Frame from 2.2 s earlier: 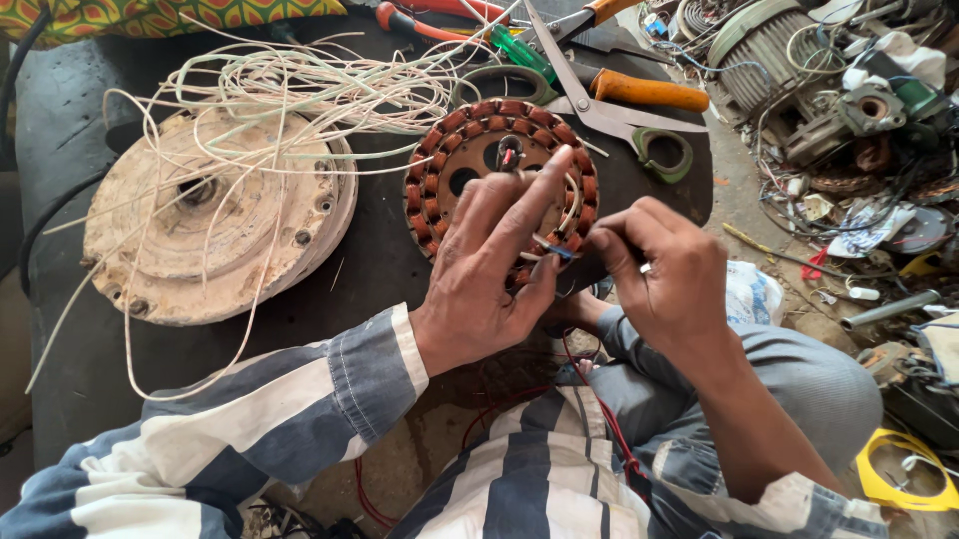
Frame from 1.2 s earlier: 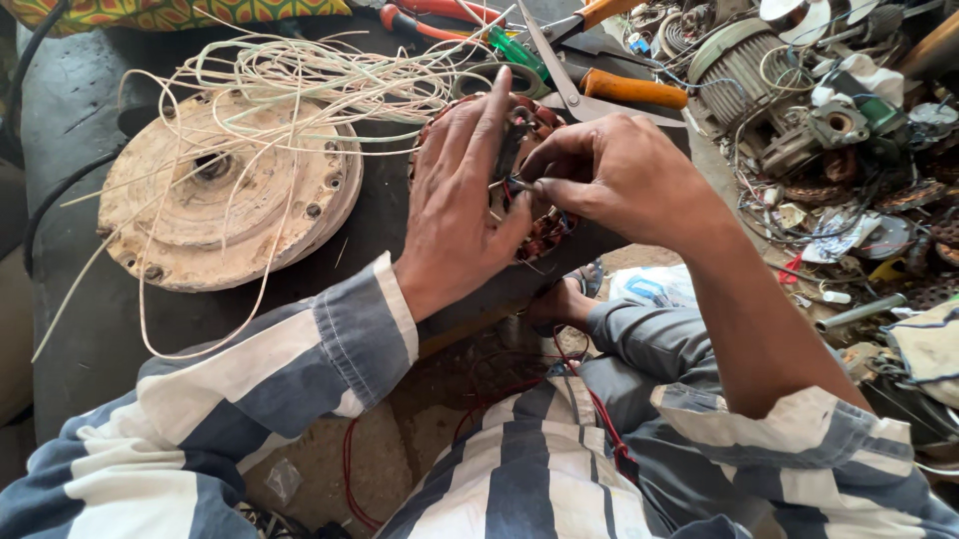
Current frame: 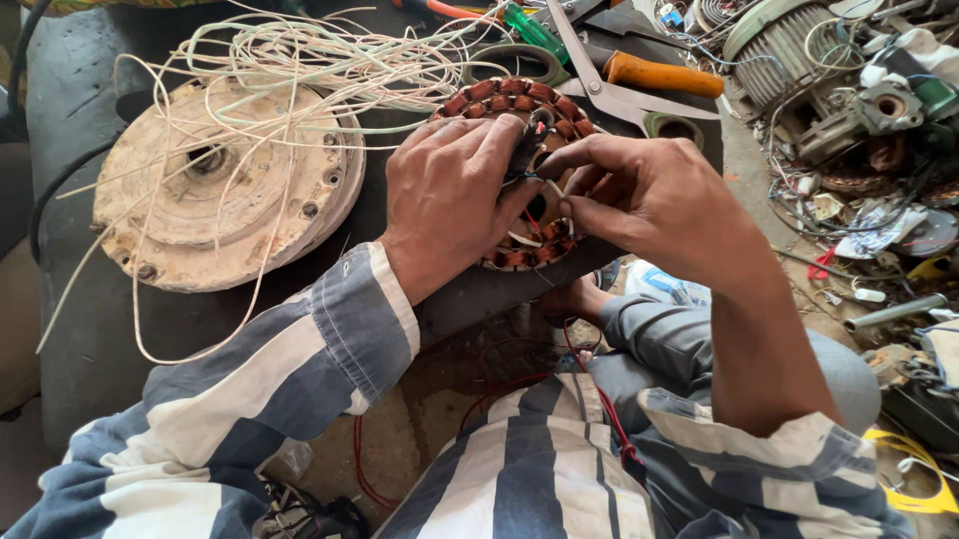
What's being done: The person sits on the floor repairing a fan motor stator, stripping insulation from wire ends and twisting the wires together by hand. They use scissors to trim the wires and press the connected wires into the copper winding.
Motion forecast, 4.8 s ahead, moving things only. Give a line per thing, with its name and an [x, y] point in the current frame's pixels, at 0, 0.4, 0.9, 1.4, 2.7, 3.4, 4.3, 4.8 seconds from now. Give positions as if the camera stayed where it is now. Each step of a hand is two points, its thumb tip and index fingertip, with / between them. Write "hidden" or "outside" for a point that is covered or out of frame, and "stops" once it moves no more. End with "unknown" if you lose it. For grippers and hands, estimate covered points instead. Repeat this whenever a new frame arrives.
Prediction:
left hand: [539, 185]/[518, 123] [531, 176]/[514, 134] [534, 171]/[513, 135] stops
right hand: [574, 210]/[547, 174] [572, 209]/[552, 174] [555, 199]/[561, 161] [553, 206]/[567, 174] [545, 207]/[554, 139] [558, 209]/[560, 155] [561, 224]/[557, 168] [550, 197]/[552, 160]

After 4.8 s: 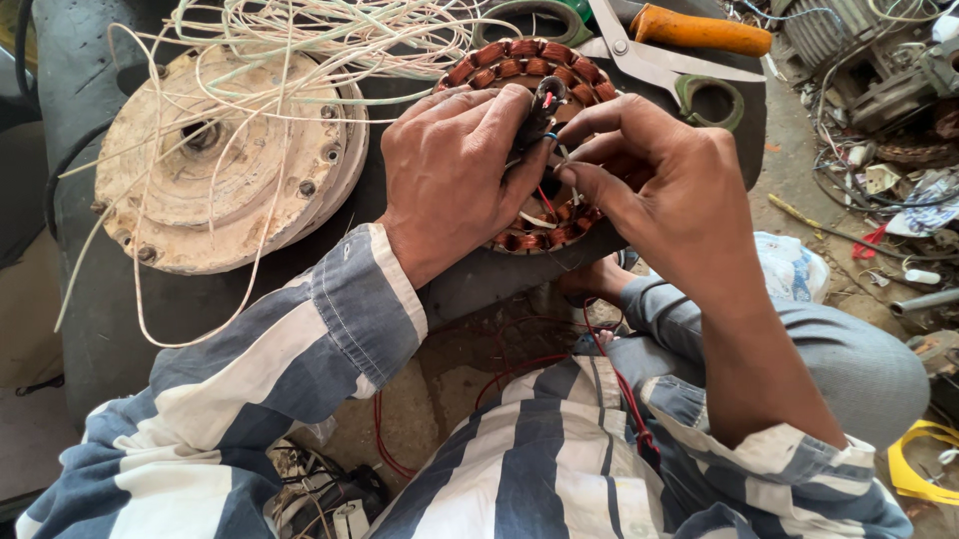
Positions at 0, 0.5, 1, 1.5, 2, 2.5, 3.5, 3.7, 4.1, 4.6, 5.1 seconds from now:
short white insulation sleeve: [569, 168] [565, 189] [572, 168] [573, 183] [577, 192] [583, 184] [596, 168] stops
left hand: [548, 139]/[528, 102] [545, 138]/[528, 101] [549, 139]/[530, 100] [550, 137]/[530, 101] [548, 141]/[529, 102] [513, 148]/[540, 63] [559, 220]/[533, 74] [556, 219]/[538, 73] [558, 218]/[540, 73] [559, 215]/[538, 73] [553, 223]/[532, 69]
right hand: [569, 170]/[572, 129] [571, 179]/[572, 151] [570, 197]/[574, 128] [574, 180]/[581, 127] [580, 188]/[583, 154] [582, 221]/[549, 199] [594, 226]/[575, 197] [589, 283]/[574, 200] [588, 243]/[577, 197] [586, 238]/[583, 199] [586, 195]/[578, 171]

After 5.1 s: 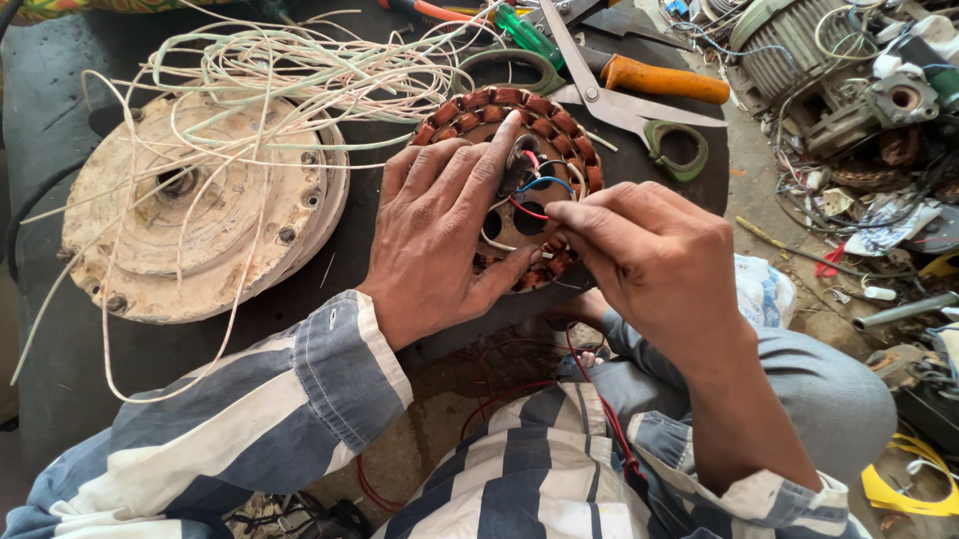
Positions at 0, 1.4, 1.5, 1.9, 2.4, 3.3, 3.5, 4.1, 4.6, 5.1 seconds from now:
short white insulation sleeve: [602, 142] [602, 142] [602, 142] [604, 148] [607, 156] [567, 163] [564, 165] [573, 161] [577, 168] [580, 174]
left hand: [533, 257]/[508, 112] [530, 187]/[524, 131] [529, 184]/[518, 137] [520, 191]/[514, 110] [509, 230]/[512, 111] [547, 222]/[511, 73] [556, 223]/[510, 67] [546, 249]/[557, 206] [539, 256]/[564, 204] [532, 256]/[560, 202]
right hand: [564, 230]/[556, 207] [660, 163]/[666, 142] [632, 161]/[637, 143] [615, 151]/[609, 136] [628, 195]/[612, 170] [558, 192]/[576, 176] [566, 196]/[576, 182] [574, 179]/[604, 180] [610, 166]/[617, 155] [574, 202]/[587, 187]

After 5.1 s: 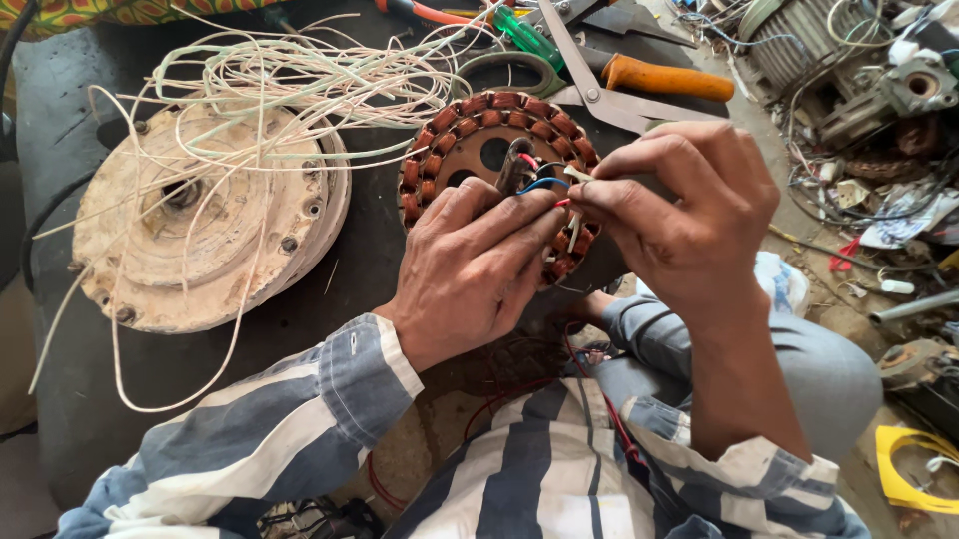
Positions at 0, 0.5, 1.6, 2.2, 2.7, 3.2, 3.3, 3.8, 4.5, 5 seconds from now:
short white insulation sleeve: [580, 175] [583, 169] [591, 163] [646, 144] [646, 158] [634, 165] [632, 165] [629, 166] stops
right hand: [574, 203]/[587, 188] [580, 182]/[599, 177] [584, 193]/[594, 178] [625, 163]/[675, 120] [635, 175]/[672, 98] [614, 179]/[649, 121] [613, 178]/[646, 121] [610, 176]/[637, 122] stops

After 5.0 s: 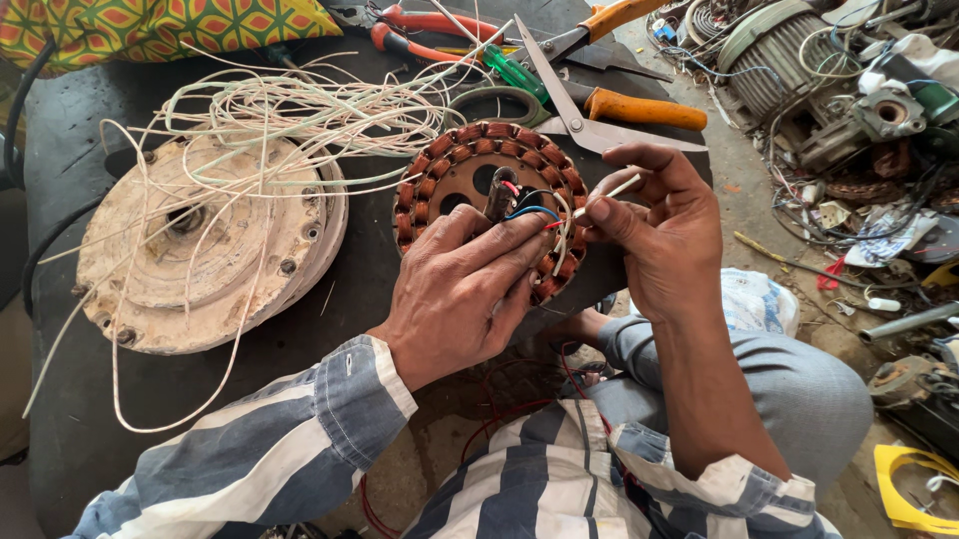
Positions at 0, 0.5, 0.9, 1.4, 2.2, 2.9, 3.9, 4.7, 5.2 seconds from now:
short white insulation sleeve: [607, 196] [598, 206] [595, 210] [582, 227] [579, 210] [576, 194] hidden hidden hidden
left hand: [526, 279]/[550, 232] [525, 277]/[550, 231] [524, 278]/[550, 231] [522, 280]/[548, 233] [516, 233]/[489, 99] [517, 215]/[509, 133] [512, 216]/[507, 137] [505, 216]/[498, 134] [497, 214]/[496, 135]
right hand: [596, 203]/[614, 156] [573, 218]/[599, 174] [577, 221]/[597, 194] [565, 233]/[576, 215] [545, 212]/[547, 203] [557, 196]/[560, 178] [533, 219]/[547, 205] [544, 218]/[547, 207] [516, 216]/[535, 210]

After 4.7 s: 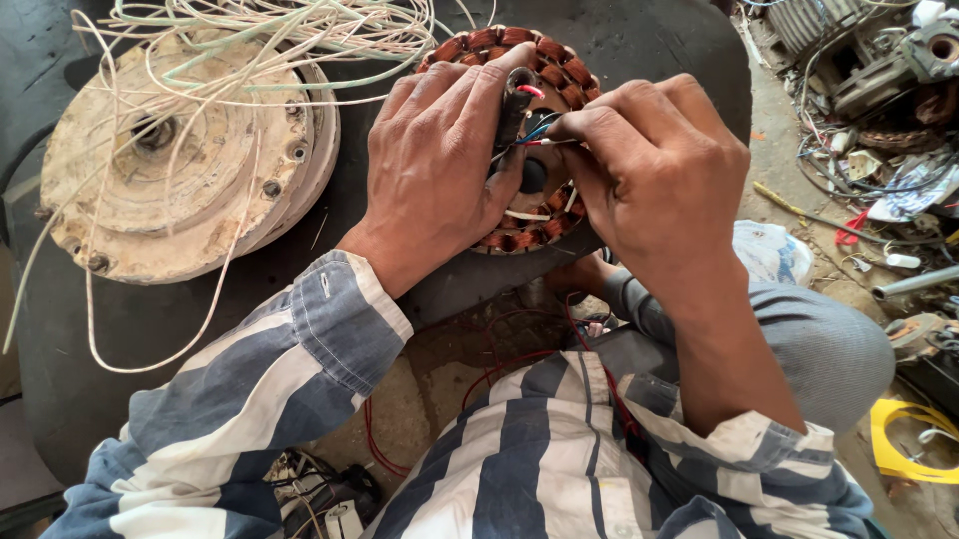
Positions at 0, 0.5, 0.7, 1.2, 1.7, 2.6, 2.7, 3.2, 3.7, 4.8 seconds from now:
short white insulation sleeve: hidden hidden [551, 139] [538, 148] [551, 150] [552, 160] [537, 158] [544, 157] [552, 155] [542, 170]
left hand: [519, 147]/[516, 43] [510, 145]/[514, 44] [508, 141]/[514, 34] [509, 144]/[510, 43] [516, 146]/[505, 36] [522, 151]/[505, 20] [533, 163]/[485, 5] [545, 166]/[554, 55] [541, 155]/[570, 45] [544, 174]/[567, 64]
right hand: [564, 148]/[569, 133] [532, 148]/[554, 139] [556, 152]/[564, 131] [553, 158]/[566, 141] [590, 154]/[596, 144] [564, 162]/[562, 145] [562, 164]/[560, 139] [561, 155]/[578, 124] [573, 151]/[597, 134] [572, 225]/[573, 206]

